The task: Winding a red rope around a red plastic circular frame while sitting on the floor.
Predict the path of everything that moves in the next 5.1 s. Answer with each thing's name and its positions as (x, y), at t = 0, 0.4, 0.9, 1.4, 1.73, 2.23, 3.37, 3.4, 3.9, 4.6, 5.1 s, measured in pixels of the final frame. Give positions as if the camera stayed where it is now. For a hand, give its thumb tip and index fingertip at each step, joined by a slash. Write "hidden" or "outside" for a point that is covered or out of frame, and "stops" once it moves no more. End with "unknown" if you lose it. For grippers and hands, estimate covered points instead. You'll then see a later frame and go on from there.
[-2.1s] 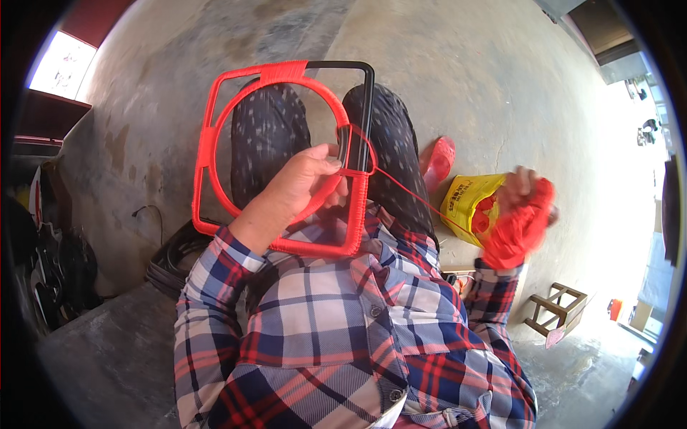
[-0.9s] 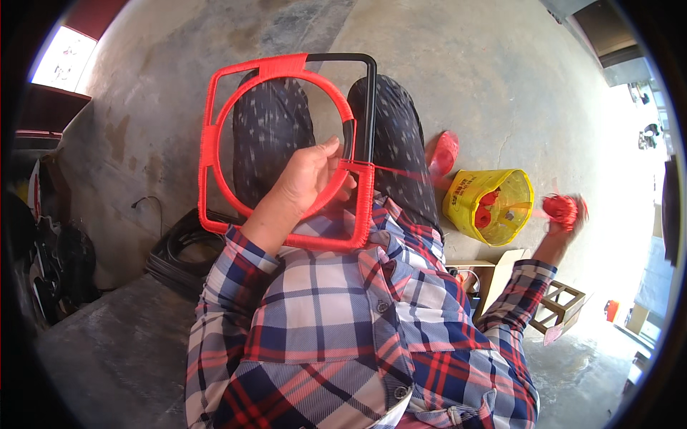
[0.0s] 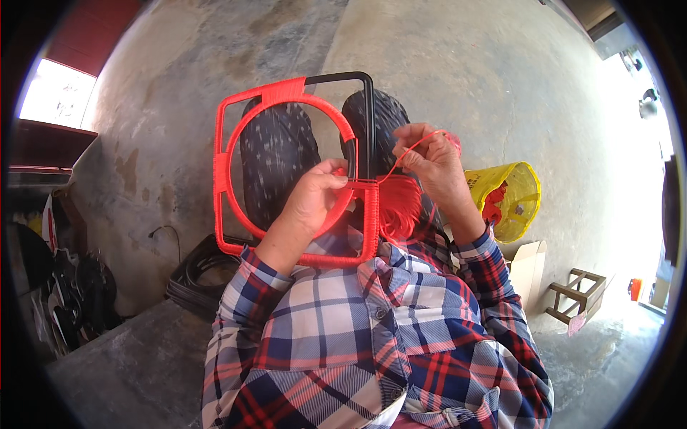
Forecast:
bundle of red rope: (395, 204) (345, 168) (497, 195) (419, 207) (432, 202) (402, 206) (401, 215) (402, 215) (402, 212) (455, 204) (485, 180)
left hand: (341, 175)/(353, 164) (338, 181)/(328, 156) (329, 164)/(340, 154) (339, 181)/(359, 167) (338, 170)/(352, 172) (344, 185)/(346, 187) (343, 193)/(361, 186) (342, 192)/(361, 185) (343, 190)/(355, 187) (336, 179)/(352, 169) (336, 176)/(354, 170)
right hand: (399, 153)/(398, 136) (343, 189)/(329, 157) (498, 170)/(488, 169) (398, 204)/(391, 192) (434, 171)/(423, 167) (381, 185)/(386, 186) (375, 196)/(374, 191) (375, 196)/(373, 191) (377, 192)/(377, 187) (455, 174)/(444, 167) (495, 163)/(496, 151)

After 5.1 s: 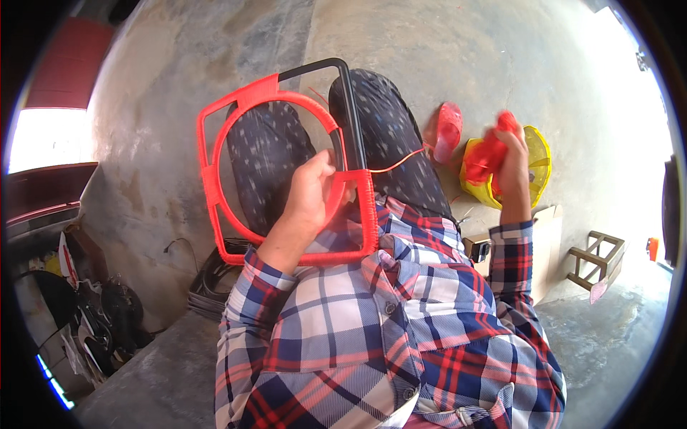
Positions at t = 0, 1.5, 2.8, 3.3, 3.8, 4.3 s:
bundle of red rope: (491, 150) (319, 129) (413, 175) (525, 155) (449, 205) (381, 176)
left hand: (330, 168)/(350, 158) (335, 162)/(345, 155) (349, 172)/(351, 167) (342, 165)/(344, 167) (337, 149)/(363, 153) (329, 158)/(337, 147)
right hand: (499, 132)/(499, 118) (376, 151)/(367, 138) (393, 171)/(393, 159) (526, 126)/(525, 116) (451, 215)/(433, 188) (401, 136)/(398, 114)

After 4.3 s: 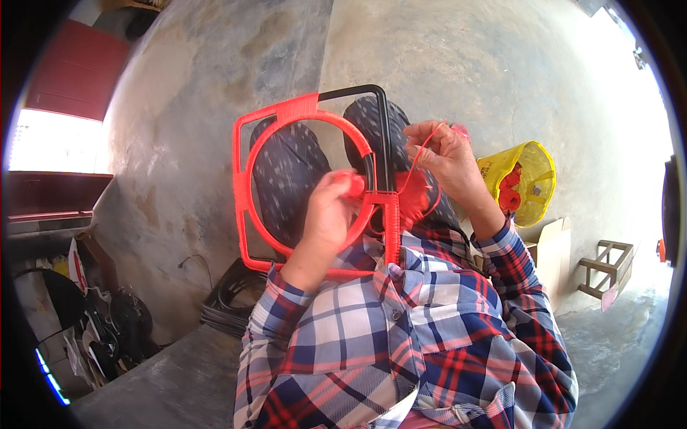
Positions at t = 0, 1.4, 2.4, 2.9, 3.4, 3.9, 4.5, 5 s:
bundle of red rope: (392, 195) (431, 194) (475, 188) (343, 148) (439, 162) (499, 181) (425, 194) (498, 177)
left hand: (343, 179)/(351, 169) (352, 187)/(371, 169) (356, 180)/(368, 179) (352, 187)/(350, 165) (359, 183)/(368, 174) (361, 183)/(372, 163) (365, 193)/(370, 174) (368, 186)/(368, 184)
right hand: (409, 156)/(405, 136) (416, 192)/(408, 177) (468, 172)/(473, 156) (402, 160)/(405, 136) (476, 162)/(458, 140) (501, 160)/(490, 151) (409, 194)/(411, 186) (497, 163)/(496, 151)

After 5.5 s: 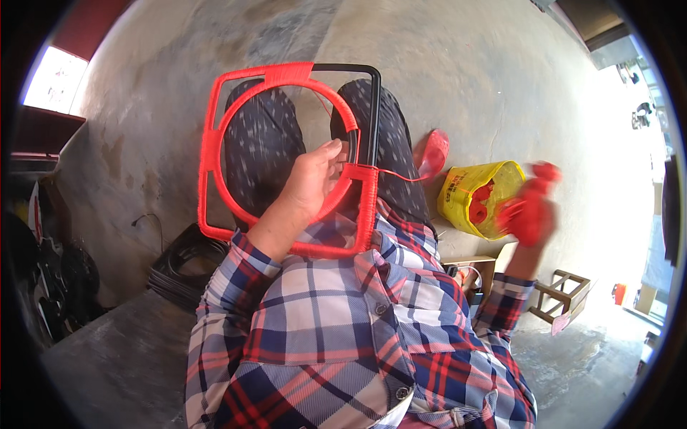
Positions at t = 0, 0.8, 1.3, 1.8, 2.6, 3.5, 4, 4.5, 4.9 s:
bundle of red rope: (531, 206) (345, 148) (498, 200) (419, 191) (447, 204) (333, 137) (538, 206) (451, 182) (445, 206)
left hand: (336, 144)/(351, 148) (335, 167)/(327, 138) (331, 145)/(339, 140) (339, 159)/(358, 147) (345, 163)/(345, 164) (348, 171)/(358, 154) (347, 161)/(358, 144) (355, 171)/(348, 163) (371, 175)/(351, 150)
right hand: (539, 206)/(531, 182) (350, 158)/(345, 129) (508, 177)/(498, 179) (410, 186)/(406, 176) (440, 185)/(439, 182) (378, 174)/(385, 152) (560, 194)/(555, 179) (435, 167)/(440, 157) (455, 206)/(426, 175)

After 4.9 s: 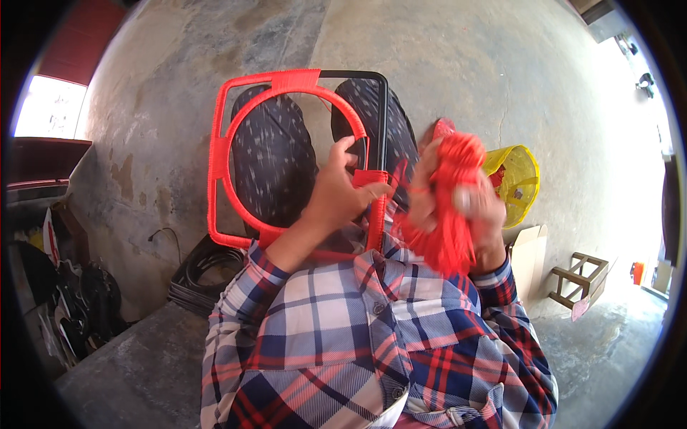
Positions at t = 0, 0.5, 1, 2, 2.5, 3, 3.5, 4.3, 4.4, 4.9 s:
bundle of red rope: (453, 204) (504, 206) (432, 167) (417, 179) (539, 182) (419, 219) (349, 153) (535, 166) (534, 163) (444, 181)
left hand: (378, 174)/(356, 150) (350, 166)/(348, 155) (356, 163)/(354, 165) (351, 160)/(358, 165) (347, 153)/(358, 158) (335, 141)/(365, 146) (337, 159)/(330, 137) (346, 161)/(358, 146) (347, 163)/(362, 147) (346, 167)/(365, 157)
right hand: (463, 204)/(431, 173) (542, 204)/(502, 167) (417, 155)/(421, 137) (397, 170)/(398, 157) (560, 171)/(553, 164) (417, 217)/(405, 189) (376, 155)/(378, 107) (551, 151)/(536, 145) (560, 146)/(546, 139) (433, 171)/(434, 163)

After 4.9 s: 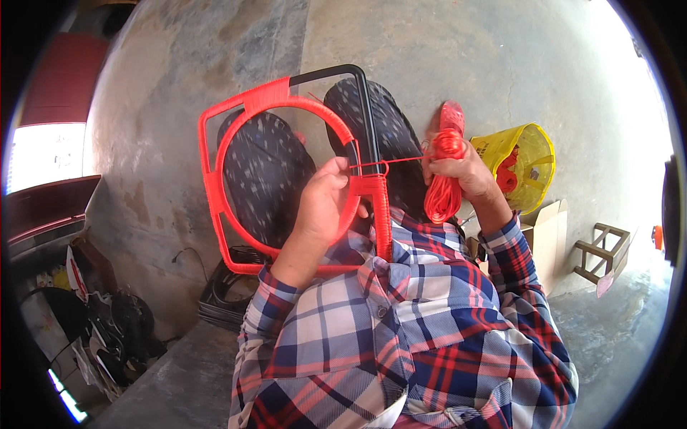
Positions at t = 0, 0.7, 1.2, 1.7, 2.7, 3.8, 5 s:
square frame with inner ring, wrapped in red rope: (289, 174) (291, 176) (291, 175) (291, 170) (293, 166) (292, 170) (208, 208)
bundle of red rope: (444, 176) (440, 193) (434, 198) (397, 193) (398, 196) (394, 194) (326, 329)
left hand: (341, 176)/(360, 161) (347, 182)/(347, 186) (343, 184)/(356, 181) (340, 182)/(352, 174) (349, 185)/(364, 176) (349, 174)/(349, 182) (199, 272)/(218, 190)
right hand: (432, 167)/(432, 158) (430, 186)/(429, 179) (426, 181)/(427, 182) (373, 176)/(383, 168) (378, 182)/(383, 178) (375, 179)/(385, 177) (324, 355)/(286, 349)

